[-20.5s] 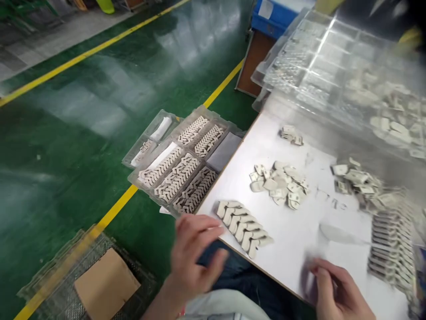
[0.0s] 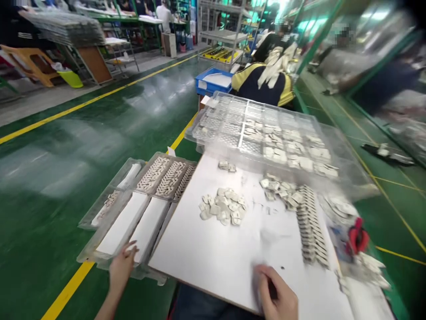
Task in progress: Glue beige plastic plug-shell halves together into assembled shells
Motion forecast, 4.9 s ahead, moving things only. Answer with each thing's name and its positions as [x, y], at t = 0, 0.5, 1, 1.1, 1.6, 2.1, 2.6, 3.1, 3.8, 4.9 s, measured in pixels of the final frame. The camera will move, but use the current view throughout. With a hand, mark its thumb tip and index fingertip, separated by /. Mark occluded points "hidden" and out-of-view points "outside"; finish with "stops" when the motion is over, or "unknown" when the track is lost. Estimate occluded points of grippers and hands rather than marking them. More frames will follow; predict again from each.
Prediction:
beige plug shell with slotted face: hidden [321, 259] [321, 259] [321, 259] [347, 310] [281, 306] [257, 269] [263, 260] stops
small white glue bottle: [268, 236] [268, 236] [268, 236] [268, 236] [268, 236] [268, 236] [268, 236] [306, 229] [304, 253] [307, 254]
right hand: [263, 275]/[255, 273] [321, 299]/[306, 288] [342, 276]/[336, 271] [332, 271]/[329, 266] [352, 312]/[357, 314] [294, 310]/[287, 317] [283, 250]/[291, 244] [311, 227]/[300, 229] [303, 239]/[304, 260] [307, 240]/[307, 262]

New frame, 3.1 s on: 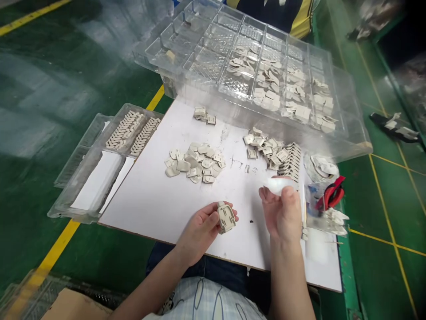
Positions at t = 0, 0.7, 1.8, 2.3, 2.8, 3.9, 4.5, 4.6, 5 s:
beige plug shell with slotted face: [226, 217] [228, 215] [228, 214] [228, 214] [228, 214] [222, 215] [200, 241] [196, 239] [194, 236]
small white glue bottle: [280, 186] [272, 209] [274, 210] [273, 211] [269, 215] [256, 178] hidden hidden hidden
left hand: [219, 210]/[231, 207] [222, 207]/[232, 206] [223, 206]/[232, 205] [224, 206]/[232, 205] [224, 205]/[232, 206] [216, 205]/[229, 205] [189, 242]/[211, 228] [185, 240]/[206, 225] [183, 235]/[204, 222]
right hand: [286, 183]/[274, 186] [273, 196]/[269, 216] [278, 196]/[272, 218] [274, 197]/[271, 220] [271, 203]/[268, 224] [248, 179]/[252, 185] [208, 178]/[204, 176] [208, 179]/[205, 179] [214, 179]/[210, 180]

